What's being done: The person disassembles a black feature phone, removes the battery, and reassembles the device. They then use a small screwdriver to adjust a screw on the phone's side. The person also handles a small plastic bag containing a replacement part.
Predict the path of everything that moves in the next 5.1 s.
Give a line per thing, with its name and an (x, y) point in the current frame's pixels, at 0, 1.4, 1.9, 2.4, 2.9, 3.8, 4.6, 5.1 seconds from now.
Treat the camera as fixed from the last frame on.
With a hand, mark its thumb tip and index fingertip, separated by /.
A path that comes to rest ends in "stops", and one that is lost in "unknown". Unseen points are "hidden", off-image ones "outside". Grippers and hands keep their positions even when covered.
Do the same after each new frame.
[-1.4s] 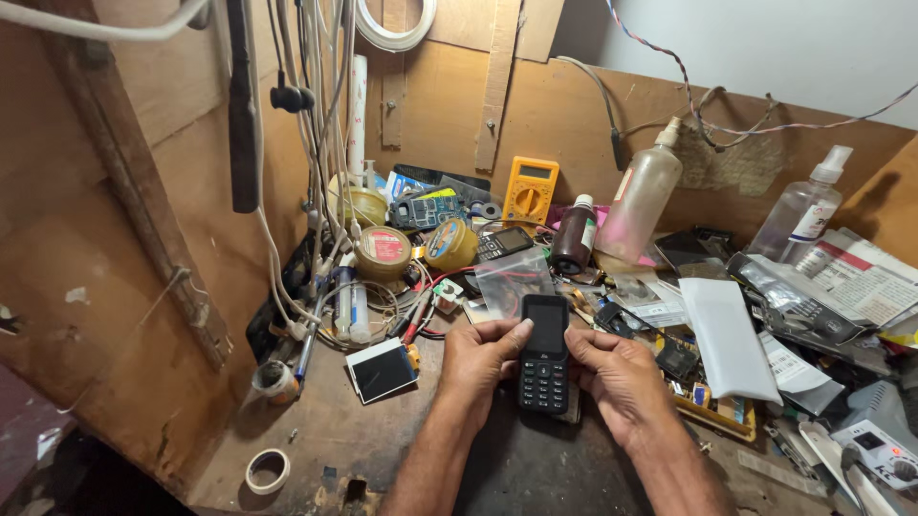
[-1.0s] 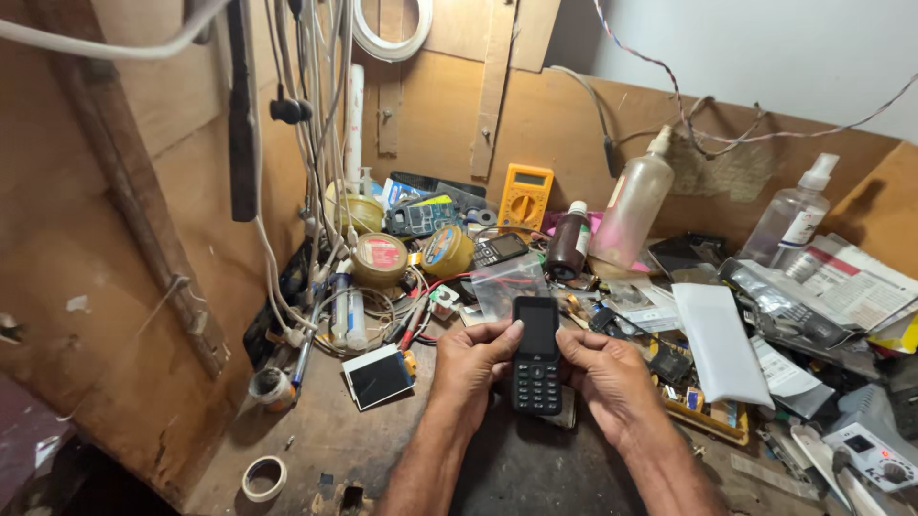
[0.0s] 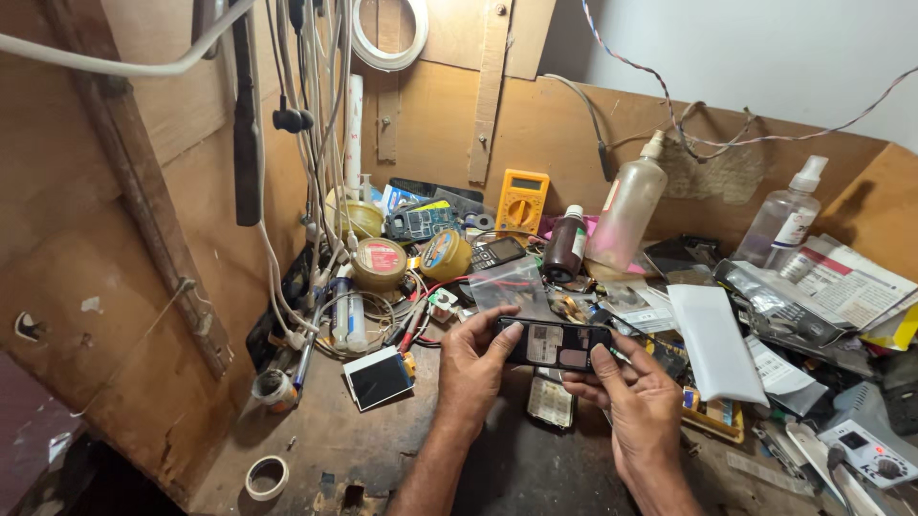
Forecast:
black feature phone: (554, 345) (532, 350) (540, 351) (533, 341) (534, 338) (535, 344) (526, 343) (508, 335)
left hand: (520, 326)/(521, 308) (519, 336)/(521, 317) (526, 340)/(533, 320) (535, 367)/(519, 307) (533, 355)/(521, 309) (513, 333)/(529, 303) (502, 325)/(522, 302) (487, 323)/(498, 295)
right hand: (599, 352)/(599, 330) (568, 374)/(563, 380) (574, 376)/(567, 367) (584, 374)/(571, 358) (605, 380)/(597, 365) (603, 384)/(596, 368) (582, 390)/(578, 381) (541, 405)/(556, 414)

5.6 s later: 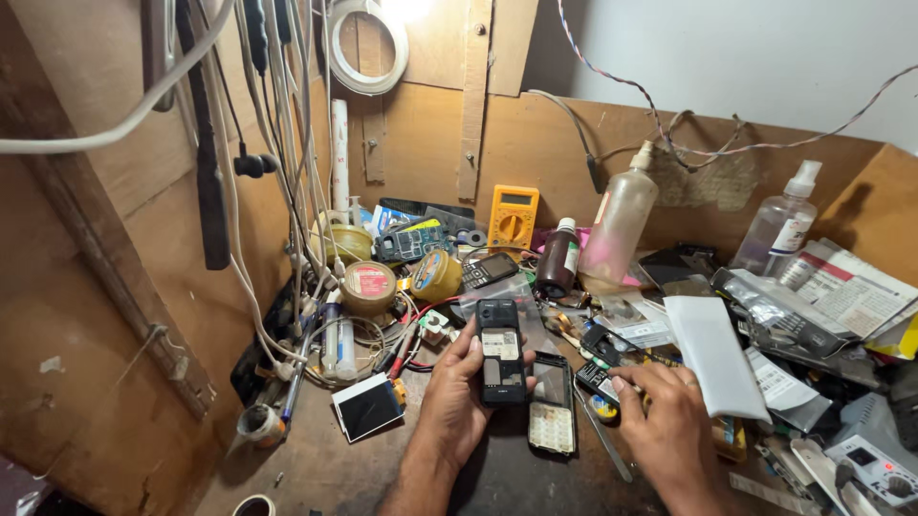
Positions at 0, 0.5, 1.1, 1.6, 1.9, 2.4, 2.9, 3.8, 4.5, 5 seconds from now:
black feature phone: (501, 351) (505, 350) (502, 344) (502, 346) (501, 347) (514, 343) (516, 342) stops
black phone battery: (601, 383) (602, 374) (597, 367) (599, 363) (602, 357) (606, 339) (595, 344) (585, 349) (547, 348) (517, 346)
left hand: (477, 337)/(490, 309) (478, 333)/(497, 310) (475, 328)/(496, 305) (515, 346)/(506, 313) (517, 348)/(505, 315) (489, 321)/(513, 309) (494, 329)/(504, 299) (492, 324)/(504, 292) (496, 326)/(506, 291) (500, 325)/(510, 290)
right hand: (616, 380)/(619, 373) (593, 387)/(614, 371) (604, 375)/(621, 368) (595, 375)/(621, 354) (594, 367)/(616, 338) (623, 333)/(611, 327) (607, 343)/(604, 331) (567, 345)/(570, 319) (552, 329)/(557, 331) (535, 332)/(533, 314)

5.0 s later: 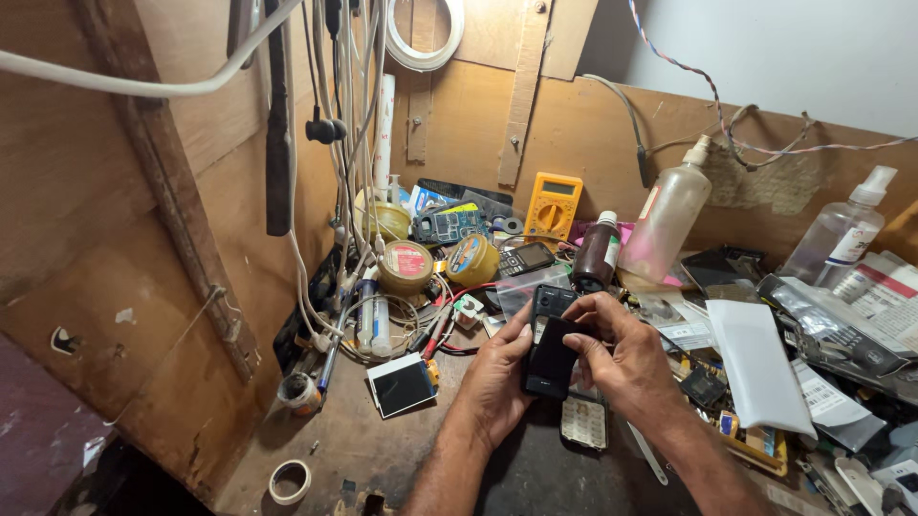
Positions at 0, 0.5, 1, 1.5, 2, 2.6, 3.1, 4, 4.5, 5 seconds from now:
black feature phone: (549, 341) (546, 342) (546, 345) (547, 351) (543, 358) (545, 363) (546, 359) (536, 384) (543, 360) (546, 360)
black phone battery: (555, 351) (548, 346) (546, 351) (547, 356) (543, 362) stops
left hand: (531, 327)/(544, 292) (525, 329)/(537, 295) (527, 330)/(536, 300) (520, 314)/(555, 319) (527, 316)/(554, 327) (535, 323)/(555, 331) (528, 313)/(561, 328) (539, 330)/(557, 316) stops
right hand: (568, 338)/(567, 320) (555, 346)/(551, 315) (550, 352)/(546, 316) (568, 321)/(558, 335) (560, 327)/(554, 337) (565, 332)/(560, 340) (572, 321)/(562, 343) (529, 286)/(572, 254) (659, 258)/(690, 234) (584, 272)/(607, 287)

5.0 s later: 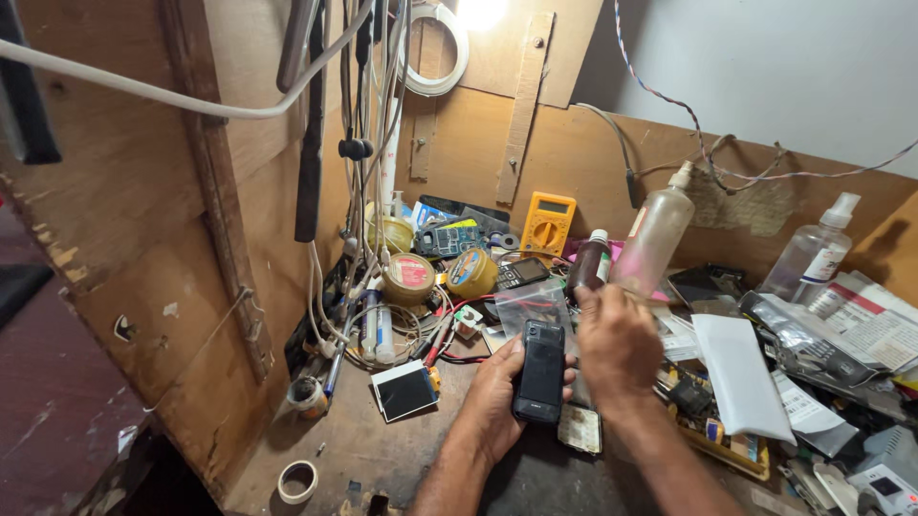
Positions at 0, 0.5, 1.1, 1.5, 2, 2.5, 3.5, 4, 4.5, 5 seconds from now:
black feature phone: (541, 371) (531, 392) (539, 369) (524, 395) (539, 368) (534, 371) (542, 366) (542, 370) (542, 375) (544, 382)
right hand: (577, 287)/(598, 301) (544, 287)/(557, 266) (623, 300)/(637, 302) (536, 311)/(537, 283) (609, 316)/(615, 316) (550, 335)/(562, 335) (560, 354)/(559, 343) (557, 361)/(551, 342) (565, 339)/(553, 358) (555, 351)/(552, 367)

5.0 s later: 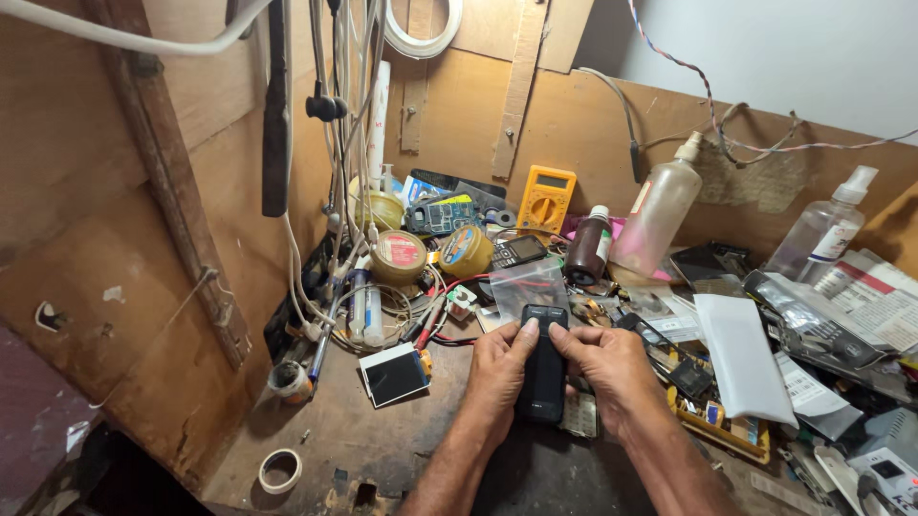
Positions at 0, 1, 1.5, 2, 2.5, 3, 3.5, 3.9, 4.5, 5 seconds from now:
black feature phone: (542, 363) (536, 352) (537, 354) (536, 354) (534, 350) (538, 346) (538, 346) (538, 350) (554, 361) (561, 325)
black phone battery: (542, 368) (536, 358) (542, 362) (545, 369) (612, 307) (568, 335) (539, 352) (536, 357) (552, 365) (562, 313)
left hand: (535, 323)/(552, 329) (506, 313)/(540, 319) (512, 317)/(538, 321) (513, 316)/(542, 319) (511, 318)/(558, 327) (518, 306)/(550, 312) (518, 305)/(555, 319) (516, 308)/(547, 316) (548, 326)/(566, 344) (540, 324)/(535, 299)
right hand: (553, 330)/(550, 347) (568, 329)/(569, 319) (559, 347)/(568, 331) (573, 365)/(575, 342) (646, 308)/(643, 295) (598, 329)/(591, 307) (566, 343)/(560, 323) (547, 351)/(554, 325) (597, 310)/(612, 282) (575, 347)/(585, 326)

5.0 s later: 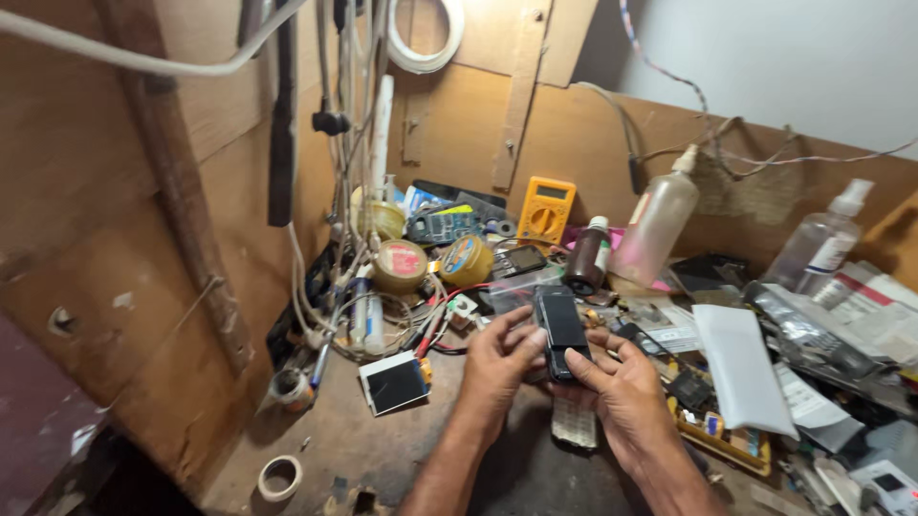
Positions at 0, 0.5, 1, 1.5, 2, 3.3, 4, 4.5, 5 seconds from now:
black feature phone: (561, 334) (551, 336) (546, 338) (545, 337) (545, 342) (578, 349) (508, 322) stops
black phone battery: (562, 321) (551, 320) (545, 321) (543, 320) (545, 326) (568, 334) hidden hidden hidden
left hand: (541, 332)/(535, 307) (544, 340)/(536, 307) (541, 336)/(541, 322) (540, 337)/(540, 324) (538, 341)/(538, 329) (535, 360)/(548, 303) (508, 331)/(513, 318) (509, 343)/(515, 314) (513, 335)/(520, 319)
right hand: (575, 356)/(585, 335) (569, 338)/(557, 342) (560, 340)/(560, 351) (558, 339)/(557, 349) (559, 345)/(558, 356) (600, 341)/(584, 352) (600, 350)/(602, 350) (590, 351)/(594, 352) (573, 358)/(573, 361)

